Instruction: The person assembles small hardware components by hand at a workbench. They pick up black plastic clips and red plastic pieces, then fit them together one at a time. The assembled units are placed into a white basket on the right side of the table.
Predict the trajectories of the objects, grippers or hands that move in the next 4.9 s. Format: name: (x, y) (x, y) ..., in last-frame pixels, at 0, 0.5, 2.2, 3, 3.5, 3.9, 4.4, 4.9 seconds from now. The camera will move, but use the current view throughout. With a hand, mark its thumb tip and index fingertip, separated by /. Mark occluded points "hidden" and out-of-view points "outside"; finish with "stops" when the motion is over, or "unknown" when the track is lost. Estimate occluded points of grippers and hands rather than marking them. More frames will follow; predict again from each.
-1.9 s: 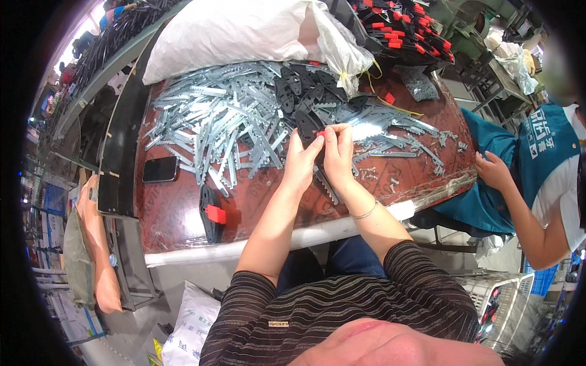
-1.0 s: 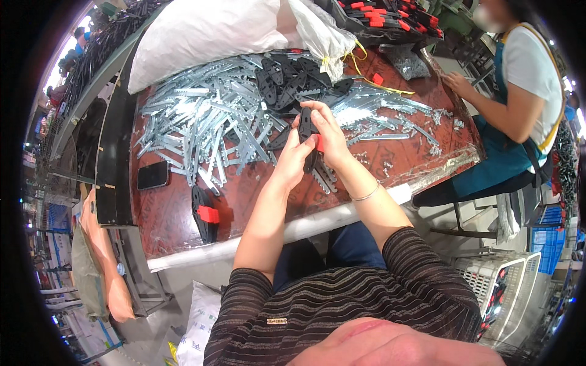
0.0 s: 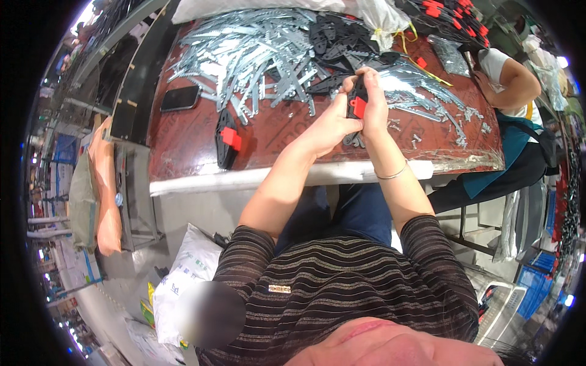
black plastic clip with red piece: (357, 104) (244, 115) hidden hidden hidden hidden hidden hidden
stack of black and red clips: (228, 139) hidden (291, 111) (357, 112) (369, 95) (365, 88) (366, 90) (361, 97)
left hand: (360, 120)/(357, 85) (250, 120)/(233, 100) (280, 106)/(283, 92) (334, 95)/(355, 100) (351, 81)/(370, 81) (359, 90)/(354, 75) (359, 95)/(354, 75) (353, 95)/(354, 79)
right hand: (368, 72)/(353, 71) (304, 107)/(298, 95) (293, 126)/(303, 92) (379, 130)/(389, 97) (378, 114)/(396, 94) (365, 102)/(377, 89) (367, 101)/(375, 86) (361, 120)/(375, 82)

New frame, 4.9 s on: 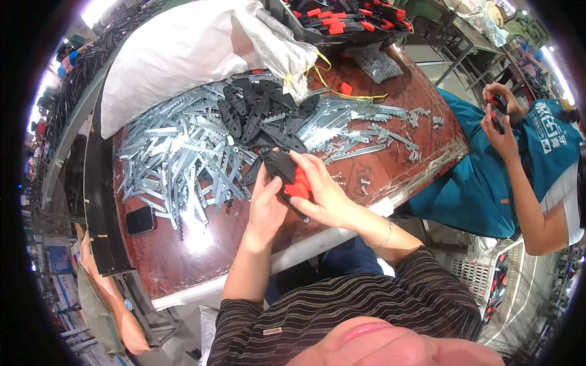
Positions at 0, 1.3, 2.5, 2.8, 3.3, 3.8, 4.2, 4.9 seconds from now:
stack of black and red clips: (288, 177) (320, 13) (311, 19) (314, 18) hidden hidden hidden hidden
left hand: (280, 178)/(278, 152) (262, 176)/(270, 152) (260, 173)/(271, 155) (261, 172)/(271, 154) (254, 167)/(266, 150) (245, 160)/(253, 146) (248, 157)/(255, 142) (253, 158)/(258, 146)
right hand: (298, 199)/(297, 153) (332, 13)/outside (325, 34)/(301, 0) (319, 37)/(299, 2) (349, 39)/(368, 19) (324, 159)/(324, 152) (338, 94)/(337, 83) (305, 92)/(310, 78)

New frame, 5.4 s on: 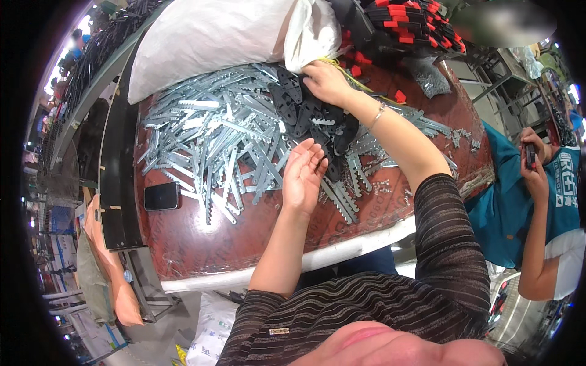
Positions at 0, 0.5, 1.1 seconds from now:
large white woven sack: (229, 37) (241, 37) (237, 42)
right hand: (309, 79)/(306, 73) (324, 26)/(322, 25) (312, 9)/(317, 4)

